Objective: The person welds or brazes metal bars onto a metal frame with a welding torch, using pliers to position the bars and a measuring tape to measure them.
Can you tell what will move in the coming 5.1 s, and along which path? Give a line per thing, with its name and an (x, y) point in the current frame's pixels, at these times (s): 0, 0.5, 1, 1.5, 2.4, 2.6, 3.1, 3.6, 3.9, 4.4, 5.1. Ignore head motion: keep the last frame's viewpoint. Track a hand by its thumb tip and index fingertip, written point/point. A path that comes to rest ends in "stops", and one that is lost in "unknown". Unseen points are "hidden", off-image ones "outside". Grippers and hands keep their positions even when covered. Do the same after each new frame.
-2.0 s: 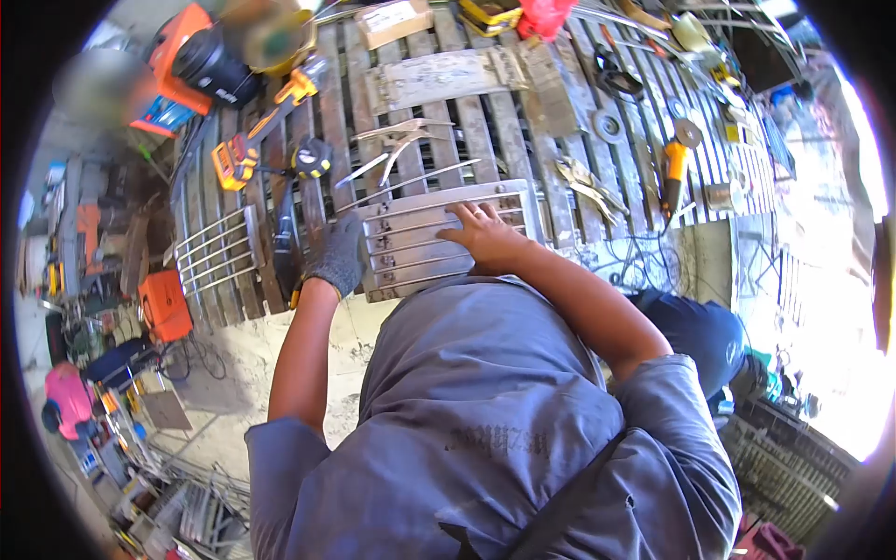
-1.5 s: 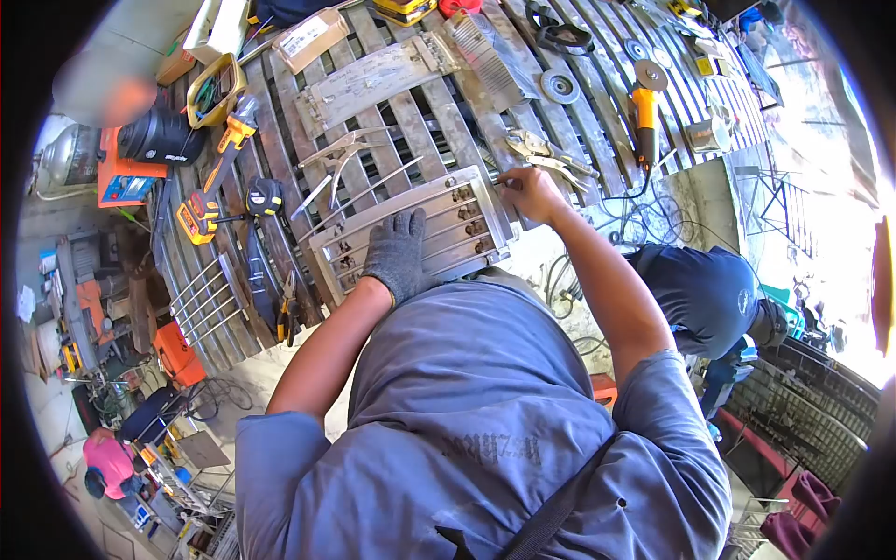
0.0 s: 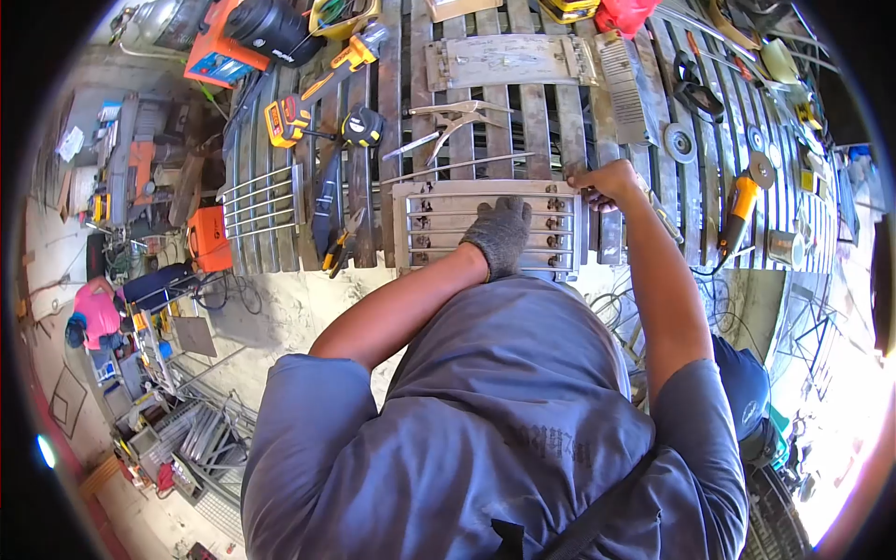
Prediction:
left hand: (520, 264)/(520, 212) (524, 249)/(526, 212) (512, 254)/(513, 215) (520, 243)/(520, 220) (522, 259)/(523, 211) (526, 263)/(523, 209) (525, 267)/(526, 208) (540, 234)/(538, 180) (546, 234)/(548, 170) (547, 235)/(549, 169) (543, 257)/(534, 193)

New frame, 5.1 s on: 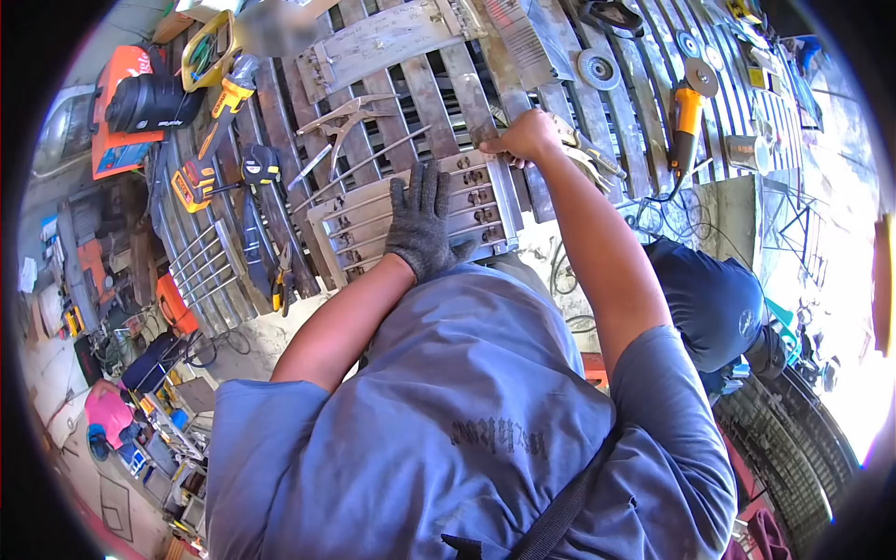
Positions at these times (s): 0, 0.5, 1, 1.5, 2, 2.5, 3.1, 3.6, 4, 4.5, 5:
left hand: (472, 237)/(443, 174) (430, 258)/(410, 207) (313, 268)/(300, 251) (424, 259)/(371, 187) (462, 221)/(424, 169) (456, 219)/(427, 171) (449, 219)/(426, 171) (446, 206)/(432, 167) (432, 213)/(436, 182) (434, 214)/(437, 186) (431, 201)/(431, 185)
right hand: (482, 150)/(512, 154) (494, 138)/(515, 132) (505, 291)/(502, 283) (525, 312)/(525, 299) (561, 290)/(561, 277) (545, 205)/(543, 195) (530, 175)/(522, 164) (530, 181)/(523, 166) (531, 178)/(522, 165) (532, 173)/(522, 166) (492, 143)/(515, 132)

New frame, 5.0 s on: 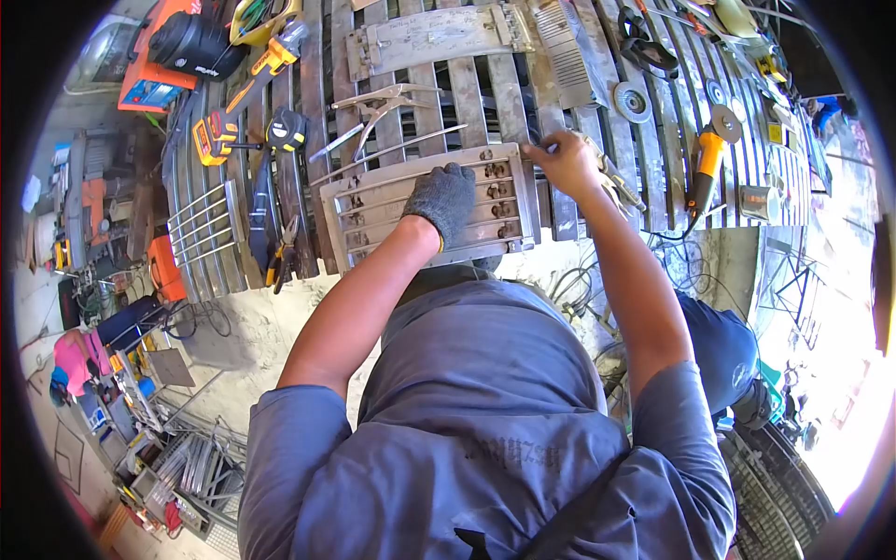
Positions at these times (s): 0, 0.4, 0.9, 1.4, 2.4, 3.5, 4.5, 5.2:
steel bar grille frame: (428, 207) (427, 210) (429, 210) (429, 211) (401, 206) (418, 199) (427, 202) (425, 205)
left hand: (454, 199)/(456, 184) (458, 193)/(457, 180) (459, 193)/(458, 188) (457, 194)/(456, 189) (419, 192)/(427, 173) (379, 223)/(384, 219) (331, 237)/(328, 214) (326, 230)/(324, 212)
right hand: (524, 152)/(546, 148) (510, 146)/(541, 149) (510, 145)/(538, 145) (513, 150)/(537, 144) (513, 151)/(538, 147) (446, 251)/(408, 196) (462, 243)/(428, 186) (456, 248)/(420, 188)

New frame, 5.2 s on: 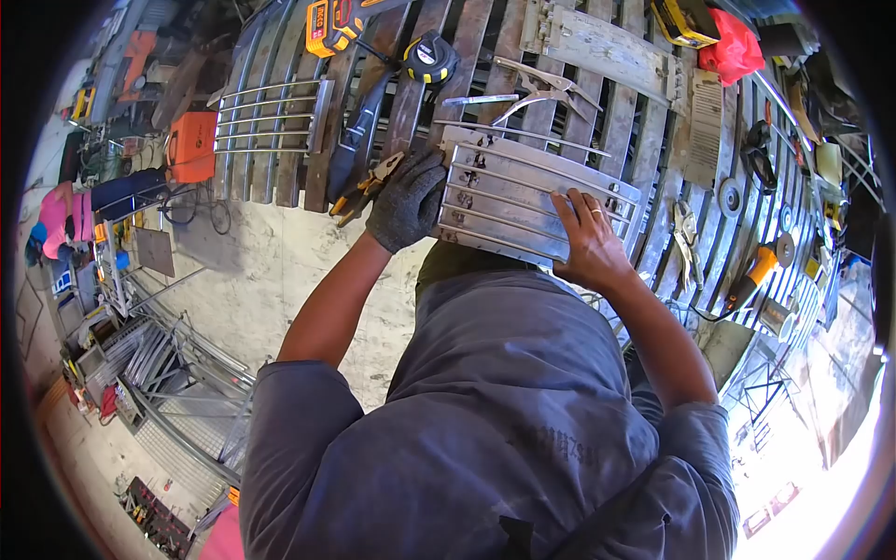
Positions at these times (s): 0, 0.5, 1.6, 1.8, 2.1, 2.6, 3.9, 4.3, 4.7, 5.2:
left hand: (438, 186)/(445, 167) (442, 188)/(449, 170) (440, 191)/(423, 181) (440, 187)/(420, 175) (440, 189)/(421, 174) (427, 182)/(417, 170) (433, 194)/(419, 170) (431, 198)/(420, 169) (423, 190)/(437, 121) (426, 203)/(445, 114)
right hand: (561, 262)/(559, 194) (561, 262)/(563, 195) (536, 260)/(549, 194) (528, 250)/(533, 189) (519, 249)/(529, 187) (511, 238)/(514, 186) (498, 236)/(508, 188) (494, 241)/(503, 185) (494, 244)/(505, 189) (481, 238)/(501, 183)

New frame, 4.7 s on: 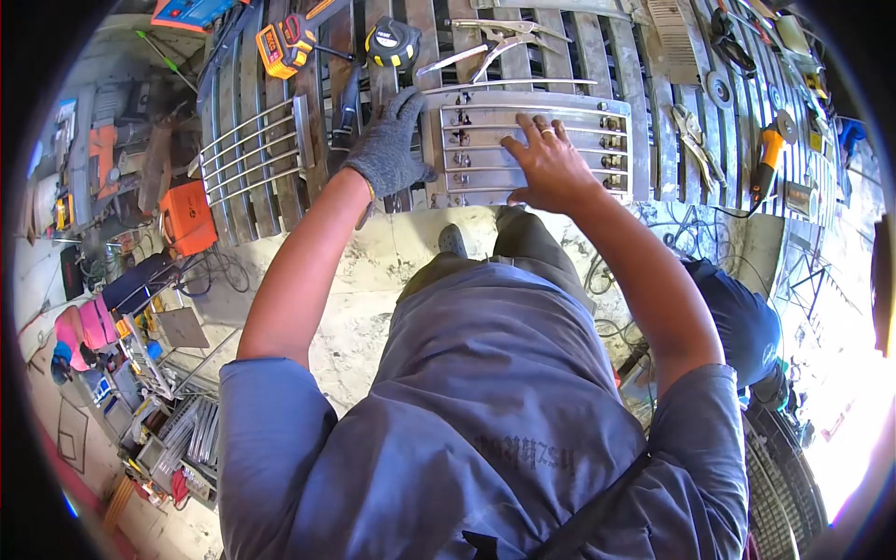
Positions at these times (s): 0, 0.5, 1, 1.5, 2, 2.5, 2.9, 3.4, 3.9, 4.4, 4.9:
left hand: (427, 165)/(419, 94) (434, 177)/(424, 86) (433, 181)/(425, 131) (439, 195)/(432, 142) (436, 191)/(433, 129) (434, 194)/(428, 131) (435, 196)/(428, 129) (430, 197)/(426, 115) stops
right hand: (515, 196)/(507, 138) (500, 194)/(501, 135) (504, 194)/(505, 140) (506, 199)/(509, 143) (504, 203)/(510, 144) (509, 199)/(496, 127) (507, 197)/(495, 126) (510, 203)/(487, 132) (507, 186)/(487, 126) (502, 197)/(490, 132) (493, 201)/(483, 129)

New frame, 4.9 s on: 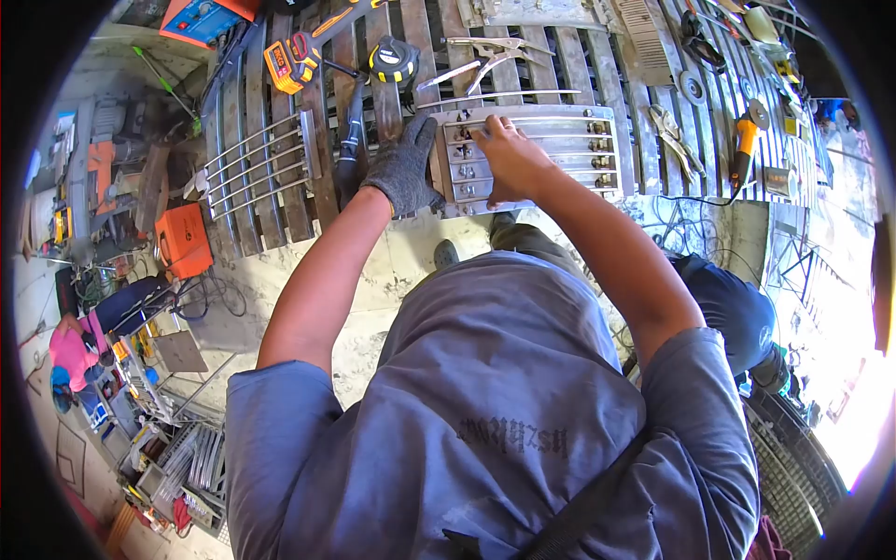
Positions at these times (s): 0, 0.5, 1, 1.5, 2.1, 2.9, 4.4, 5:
short-jaw locking pliers: (675, 139) (675, 139) (675, 139) (675, 139) (675, 139) (673, 140) (474, 235) (551, 276)
left hand: (439, 200)/(429, 119) (445, 197)/(431, 117) (448, 192)/(428, 116) (444, 192)/(434, 117) (442, 177)/(434, 122) (437, 175)/(438, 133) (444, 175)/(437, 124) (433, 178)/(424, 139)
right hand: (494, 203)/(481, 137) (488, 199)/(491, 134) (492, 194)/(487, 126) (490, 200)/(498, 137) (487, 199)/(496, 146) (672, 163)/(682, 159) (473, 267)/(484, 236) (542, 311)/(560, 288)

